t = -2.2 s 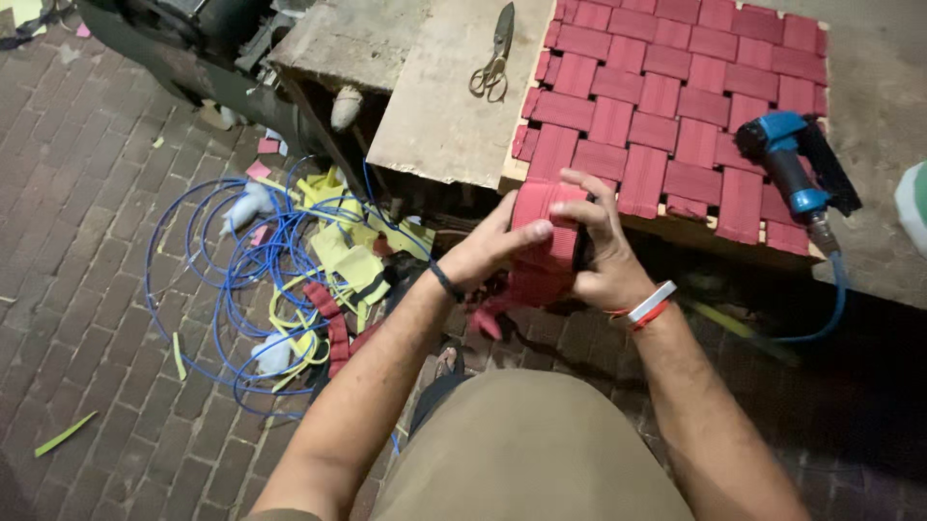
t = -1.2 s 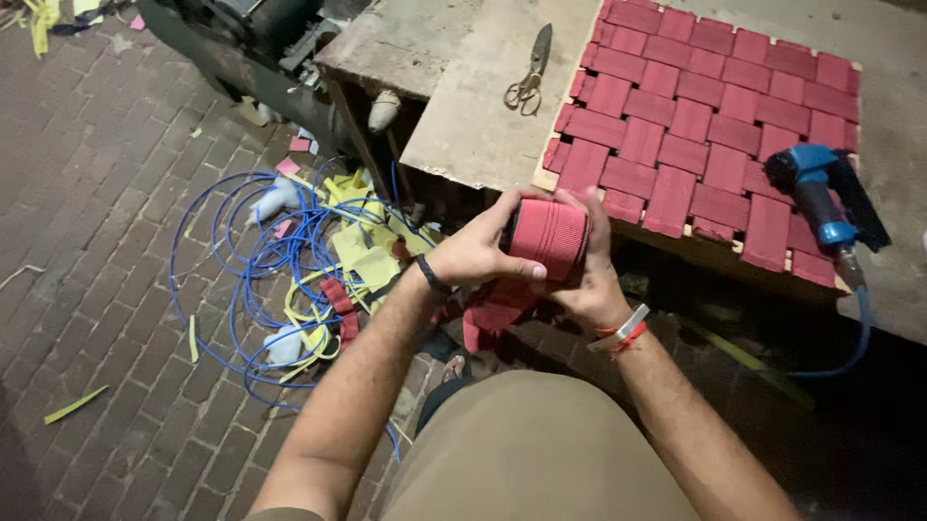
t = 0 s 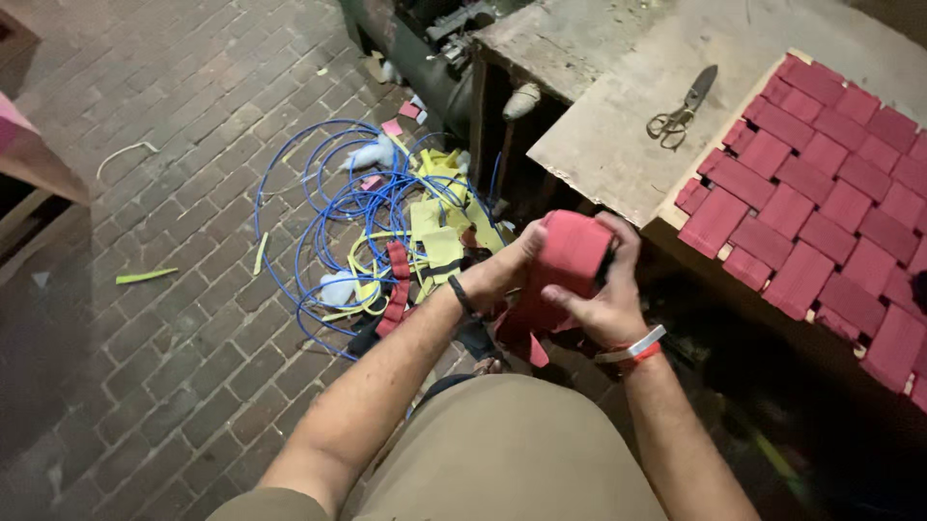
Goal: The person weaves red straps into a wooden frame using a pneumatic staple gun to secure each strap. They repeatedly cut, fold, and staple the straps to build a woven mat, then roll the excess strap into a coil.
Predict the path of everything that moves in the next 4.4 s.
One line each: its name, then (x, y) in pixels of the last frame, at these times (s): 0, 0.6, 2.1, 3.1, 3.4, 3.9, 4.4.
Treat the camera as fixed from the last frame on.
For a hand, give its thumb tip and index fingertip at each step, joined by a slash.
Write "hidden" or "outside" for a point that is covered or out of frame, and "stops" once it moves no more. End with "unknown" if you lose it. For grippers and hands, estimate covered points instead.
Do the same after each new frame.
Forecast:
red webbing strap roll: (571, 258) (562, 235) (849, 183) (688, 247) (672, 264) (699, 278) (711, 302)
left hand: (554, 241)/(572, 221) (542, 272)/(542, 204) (530, 277)/(517, 281) (667, 275)/(676, 190) (668, 259)/(664, 224) (677, 275)/(692, 249) (703, 339)/(723, 249)
right hand: (548, 289)/(606, 218) (567, 248)/(579, 199) (784, 242)/outside (684, 264)/(694, 216) (661, 312)/(715, 235) (669, 311)/(734, 247) (746, 285)/(729, 255)

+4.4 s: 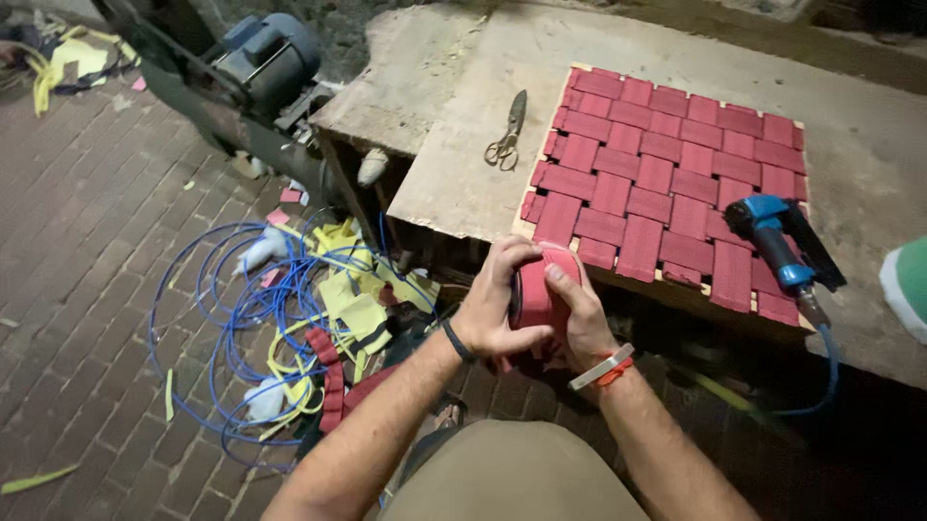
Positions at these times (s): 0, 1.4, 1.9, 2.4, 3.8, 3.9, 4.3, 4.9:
red webbing strap roll: (543, 289) (599, 264) (776, 208) (813, 249) (583, 270) (588, 267) (589, 277) (582, 277)
left hand: (547, 323)/(530, 243) (570, 318)/(570, 222) (493, 340)/(497, 328) (435, 290)/(431, 277) (580, 323)/(577, 233) (574, 322)/(563, 212) (587, 320)/(575, 227) (572, 284)/(569, 235)
right hand: (559, 266)/(549, 244) (620, 268)/(588, 236) (804, 237)/(850, 193) (836, 312)/(885, 205) (592, 274)/(566, 248) (592, 280)/(599, 231) (640, 284)/(613, 232) (564, 332)/(623, 238)

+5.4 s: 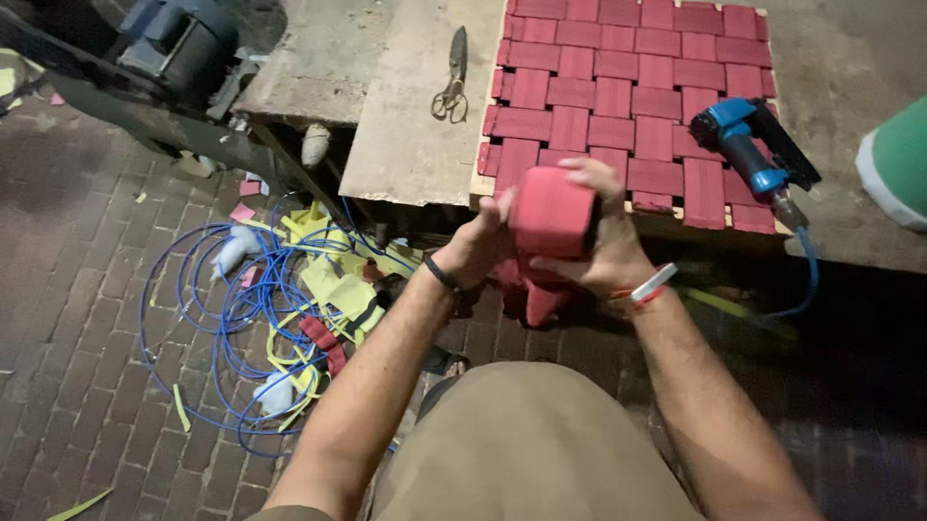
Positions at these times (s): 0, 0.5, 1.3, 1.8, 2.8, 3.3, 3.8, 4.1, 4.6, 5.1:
red webbing strap roll: (552, 214) (439, 95) (530, 198) (531, 197) (574, 204) (596, 202) (649, 181) (651, 170) (674, 140) (681, 146)
left hand: (488, 202)/(555, 177) (397, 107)/(439, 71) (527, 255)/(513, 149) (524, 207)/(518, 147) (538, 255)/(548, 169) (579, 211)/(571, 167) (561, 223)/(564, 220) (560, 248)/(555, 234) (447, 276)/(444, 265) (373, 306)/(362, 295)
right hand: (527, 269)/(570, 172) (537, 283)/(523, 274) (535, 222)/(524, 144) (552, 214)/(553, 154) (589, 212)/(570, 176) (599, 235)/(622, 153) (667, 227)/(645, 171) (675, 209)/(650, 165) (721, 183)/(683, 130) (688, 169)/(693, 132)

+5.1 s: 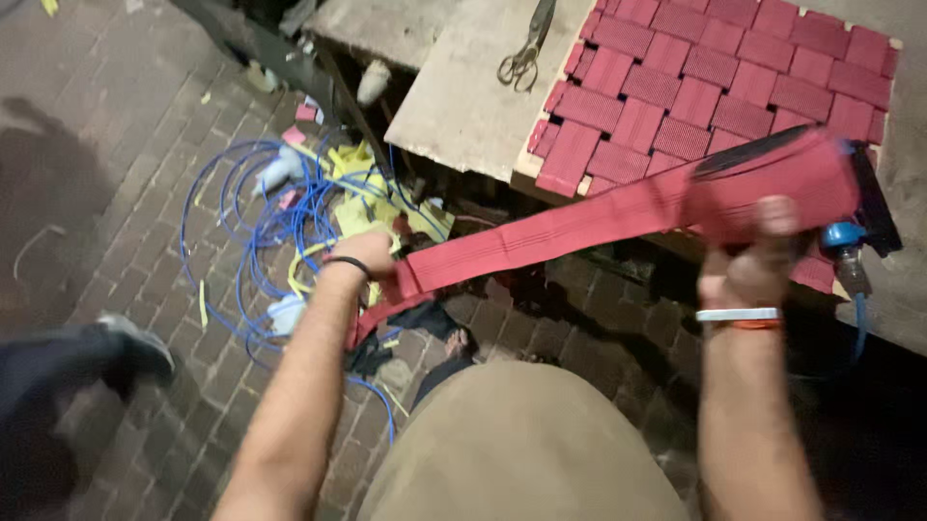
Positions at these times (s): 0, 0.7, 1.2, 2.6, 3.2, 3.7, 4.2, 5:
red webbing strap roll: (768, 185) (608, 150) (652, 145) (617, 157) (680, 119) (665, 140) (650, 154) (667, 151)
left hand: (393, 269)/(385, 255) (600, 143)/(609, 100) (636, 115)/(649, 121) (622, 148)/(625, 123) (613, 135)/(652, 122) (624, 202)/(661, 71) (631, 112)/(654, 117) (646, 142)/(668, 136)
right hand: (769, 216)/(788, 173) (597, 214)/(665, 127) (630, 200)/(694, 94) (587, 211)/(671, 107) (644, 184)/(738, 61) (732, 138)/(648, 111) (610, 218)/(730, 102) (633, 213)/(743, 105)

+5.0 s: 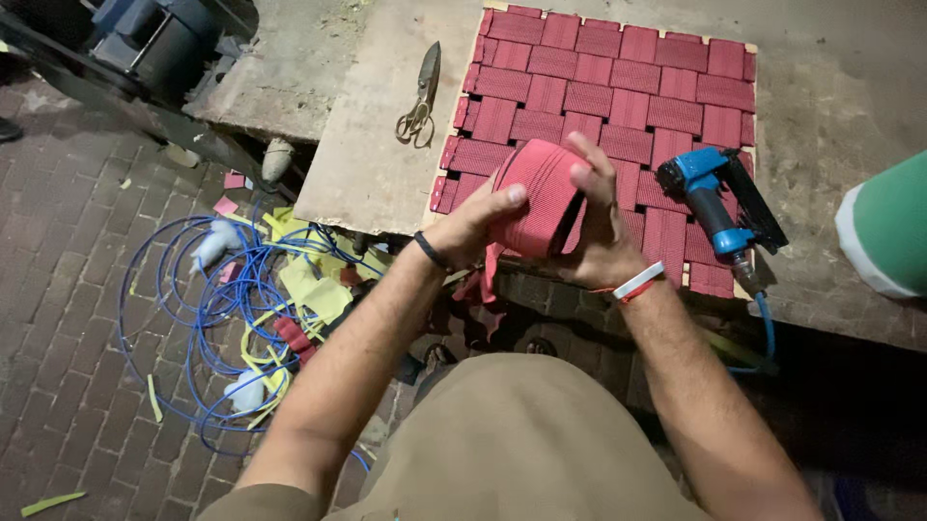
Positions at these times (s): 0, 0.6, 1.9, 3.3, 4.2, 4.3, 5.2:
red webbing strap roll: (539, 200) (600, 170) (686, 251) (563, 203) (677, 138) (743, 123) (719, 134)
left hand: (514, 198)/(547, 177) (519, 239)/(524, 212) (620, 294)/(700, 210) (537, 193)/(570, 168) (530, 268)/(535, 255) (482, 296)/(483, 285) (343, 277)/(329, 249)
right hand: (524, 259)/(581, 159) (643, 176)/(611, 121) (747, 293)/(670, 237) (539, 281)/(577, 184) (712, 151)/(694, 100) (767, 143)/(754, 91) (733, 173)/(740, 115)

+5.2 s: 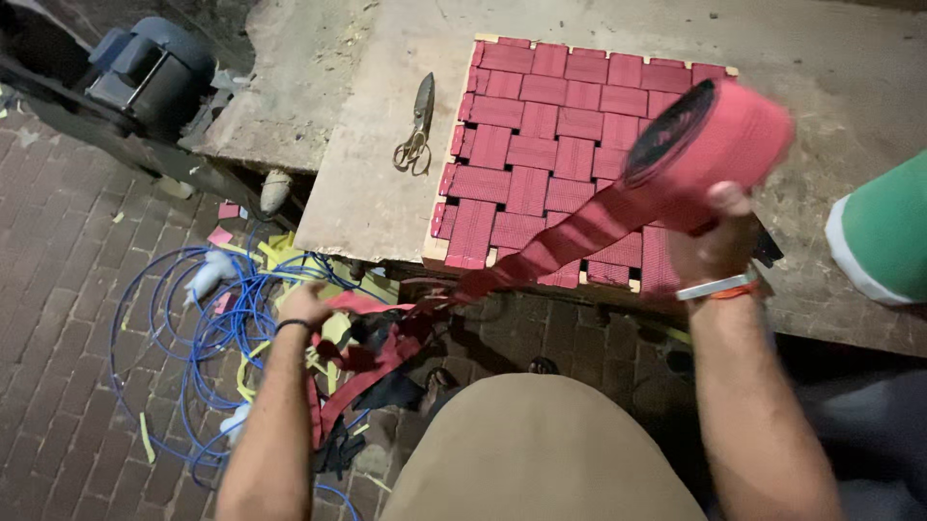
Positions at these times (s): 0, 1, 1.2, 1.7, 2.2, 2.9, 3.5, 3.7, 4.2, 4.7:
red webbing strap roll: (707, 152) (548, 237) (564, 220) (523, 202) (550, 215) (553, 205) (535, 204) (556, 201) (534, 217) (537, 213)
left hand: (343, 304)/(328, 278) (519, 291)/(525, 176) (530, 267)/(538, 206) (511, 234)/(516, 159) (511, 239)/(532, 199) (521, 253)/(516, 161) (498, 271)/(508, 141) (514, 263)/(520, 156) (503, 208)/(523, 176) (527, 241)/(500, 169)
right hand: (727, 190)/(726, 134) (592, 247)/(537, 213) (577, 261)/(555, 199) (554, 284)/(527, 217) (550, 285)/(597, 172) (584, 229)/(548, 187) (591, 246)/(518, 205) (573, 215)/(542, 190) (530, 278)/(579, 173) (525, 258)/(549, 188)

